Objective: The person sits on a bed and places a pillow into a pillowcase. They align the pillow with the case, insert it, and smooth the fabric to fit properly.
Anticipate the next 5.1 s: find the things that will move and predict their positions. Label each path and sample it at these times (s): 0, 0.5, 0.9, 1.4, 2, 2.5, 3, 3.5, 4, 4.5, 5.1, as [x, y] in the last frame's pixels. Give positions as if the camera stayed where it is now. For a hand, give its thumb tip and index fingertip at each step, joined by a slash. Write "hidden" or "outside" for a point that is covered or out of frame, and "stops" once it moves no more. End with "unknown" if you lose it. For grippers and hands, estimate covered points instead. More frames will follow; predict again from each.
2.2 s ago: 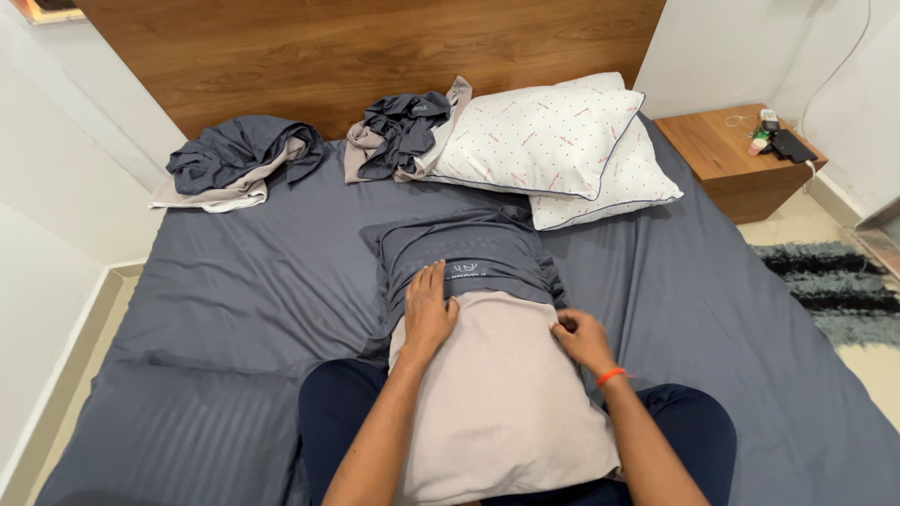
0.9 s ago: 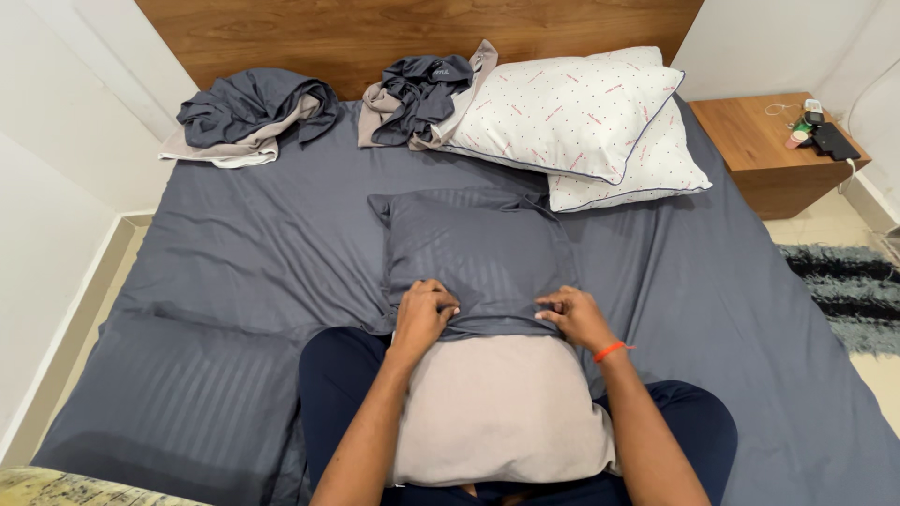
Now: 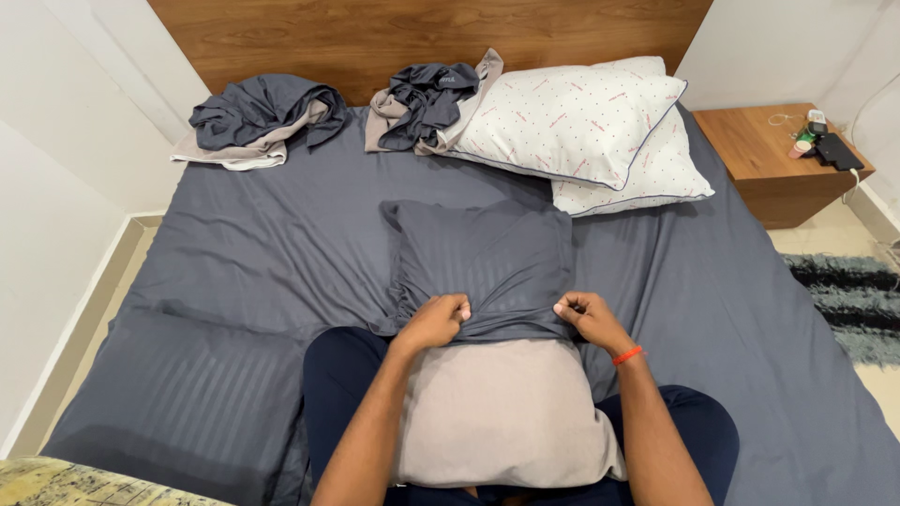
left hand: [460, 313]/[461, 314] [466, 327]/[466, 327] [437, 300]/[436, 285] [418, 293]/[417, 294] [458, 302]/[450, 281] [452, 286]/[448, 286] [470, 297]/[451, 306] [506, 293]/[499, 296] [444, 287]/[466, 280] [441, 273]/[438, 270] [429, 276]/[423, 276]
right hand: [558, 308]/[562, 319] [551, 331]/[573, 339] [541, 312]/[545, 309] [558, 293]/[562, 303] [535, 302]/[540, 287] [560, 283]/[560, 283] [544, 300]/[550, 306] [539, 294]/[542, 294] [552, 287]/[545, 288] [548, 280]/[549, 270] [548, 286]/[553, 289]

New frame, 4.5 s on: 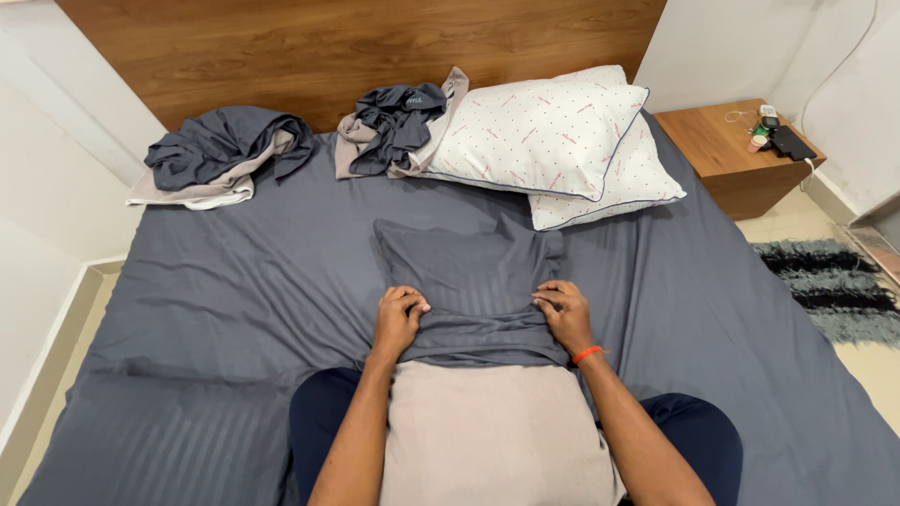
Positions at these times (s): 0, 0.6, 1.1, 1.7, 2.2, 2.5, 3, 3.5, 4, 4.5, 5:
beige pillow: [492, 429] [489, 433] [490, 433] [495, 423] [498, 431] [499, 430] [390, 438] [519, 390] [511, 389] [499, 388] [506, 409]
dark grey striped pillowcase: [471, 292] [472, 297] [468, 299] [471, 294] [475, 300] [479, 299] [363, 266] [464, 271] [470, 269] [462, 268] [470, 280]
left hand: [426, 304]/[423, 302] [414, 310]/[408, 310] [404, 308]/[384, 306] [422, 310]/[406, 314] [418, 319]/[402, 339] [433, 331]/[407, 323] [373, 293]/[349, 246] [559, 340]/[549, 305] [453, 316]/[431, 271] [444, 314]/[447, 290] [473, 317]/[458, 322]
right hand: [535, 300]/[535, 291] [536, 306]/[540, 309] [533, 306]/[551, 286] [532, 309]/[553, 306] [541, 313]/[551, 322] [541, 316]/[561, 311] [546, 312]/[579, 295] [582, 301]/[566, 301] [558, 313]/[595, 287] [544, 308]/[526, 291] [549, 290]/[550, 320]

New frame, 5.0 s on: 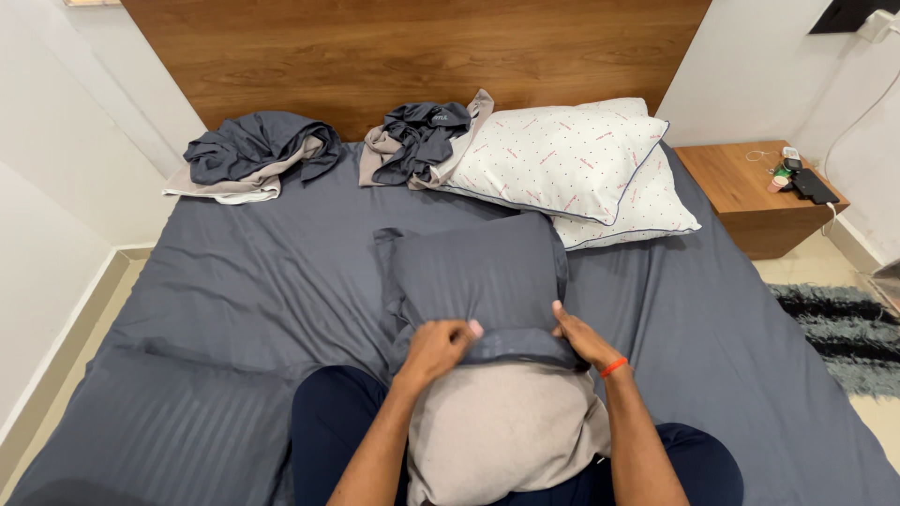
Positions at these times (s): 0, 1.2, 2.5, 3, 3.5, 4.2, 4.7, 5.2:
beige pillow: [503, 422] [515, 432] [493, 429] [490, 438] [465, 448] [481, 430] [484, 444] [493, 445]
dark grey striped pillowcase: [478, 290] [495, 293] [472, 287] [467, 291] [449, 300] [475, 300] [493, 311] [475, 308]
left hand: [478, 325]/[462, 331] [480, 336]/[483, 333] [440, 316]/[431, 328] [434, 312]/[428, 320] [415, 313]/[414, 322] [435, 334]/[420, 332] [423, 325]/[421, 335] [436, 340]/[416, 347]
right hand: [556, 307]/[555, 337] [557, 347]/[560, 351] [530, 330]/[533, 336] [528, 339]/[535, 334] [514, 338]/[518, 338] [538, 343]/[542, 351] [549, 370]/[556, 387] [541, 341]/[553, 329]

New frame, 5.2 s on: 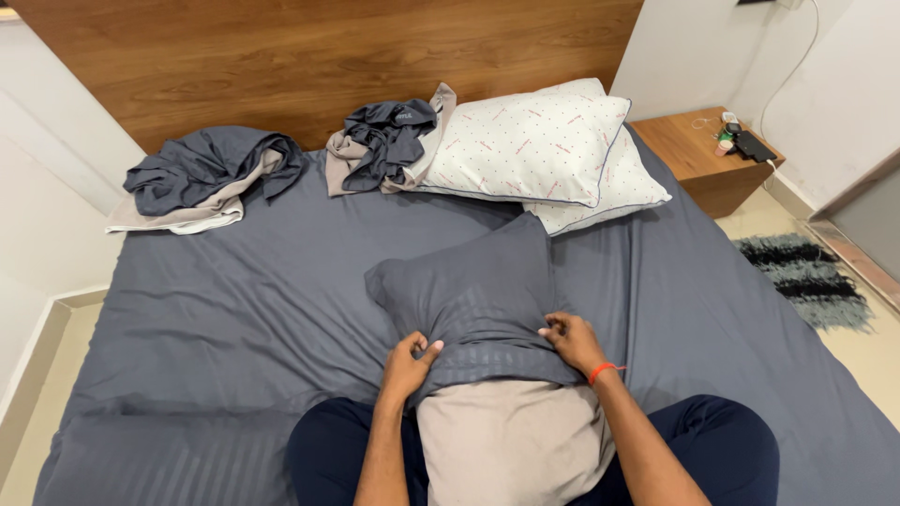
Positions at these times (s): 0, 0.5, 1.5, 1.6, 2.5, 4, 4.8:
beige pillow: [512, 439] [520, 450] [476, 427] [449, 423] [487, 351] [496, 377] [498, 370]
dark grey striped pillowcase: [472, 306] [483, 315] [446, 298] [425, 283] [454, 241] [461, 252] [454, 254]
left hand: [438, 345]/[420, 355] [428, 341]/[425, 356] [412, 329]/[382, 304] [407, 292]/[380, 257] [412, 325]/[395, 306] [428, 336]/[431, 317] [403, 371]/[389, 340]
right hand: [541, 329]/[549, 316] [574, 346]/[571, 344] [550, 329]/[540, 321] [547, 328]/[529, 316] [555, 326]/[564, 308] [519, 319]/[513, 301] [587, 351]/[577, 296]

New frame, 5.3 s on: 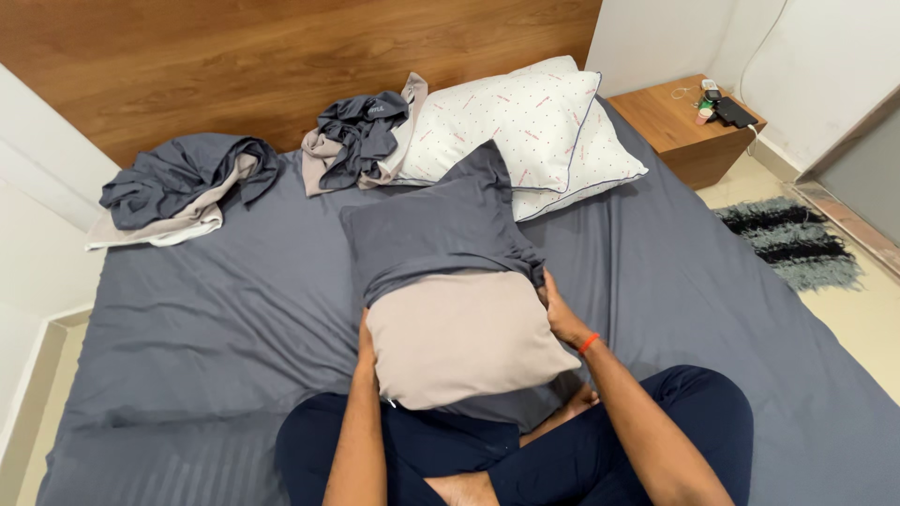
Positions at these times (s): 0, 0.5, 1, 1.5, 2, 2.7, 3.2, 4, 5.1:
beige pillow: [464, 335] [462, 326] [468, 350] [465, 363] [474, 374] [489, 383] [496, 395] [490, 413] [464, 345]
dark grey striped pillowcase: [443, 228] [432, 220] [439, 239] [431, 247] [431, 255] [432, 265] [443, 273] [447, 277] [406, 225]
left hand: [390, 327]/[384, 318] [395, 321]/[397, 322] [365, 334]/[370, 305] [407, 339]/[404, 323] [431, 362]/[422, 349] [467, 368]/[465, 355] [481, 373]/[480, 351] [482, 405]/[469, 378] [370, 311]/[358, 302]
right hand: [526, 312]/[542, 266] [514, 299]/[515, 284] [553, 312]/[553, 289] [510, 312]/[501, 295] [498, 317]/[497, 311] [516, 321]/[504, 311] [565, 362]/[552, 345] [544, 370]/[532, 352] [502, 274]/[515, 245]

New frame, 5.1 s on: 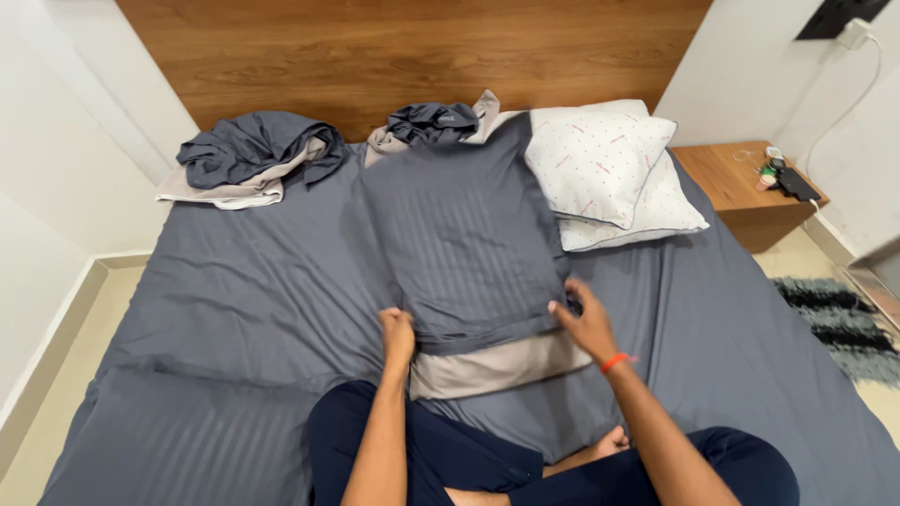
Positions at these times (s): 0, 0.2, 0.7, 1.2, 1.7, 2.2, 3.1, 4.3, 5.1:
beige pillow: [495, 365] [492, 356] [513, 339] [529, 310] [526, 313] [524, 336] [522, 334] [510, 357] hidden
dark grey striped pillowcase: [461, 236] [462, 242] [457, 235] [450, 226] [449, 229] [462, 237] [476, 235] [474, 253] [471, 269]
left hand: [410, 312]/[399, 301] [417, 345]/[410, 326] [413, 320]/[409, 312] [434, 311]/[426, 308] [446, 340]/[441, 327] [437, 339]/[424, 328] [541, 284]/[544, 274] [438, 352]/[421, 311] [423, 376]/[395, 357]
right hand: [551, 303]/[569, 277] [534, 355]/[543, 332] [454, 359]/[437, 332] [476, 310]/[460, 289] [449, 316]/[450, 314] [531, 382]/[527, 373] [533, 389]/[556, 318] [570, 378]/[568, 358] [591, 372]/[582, 368]

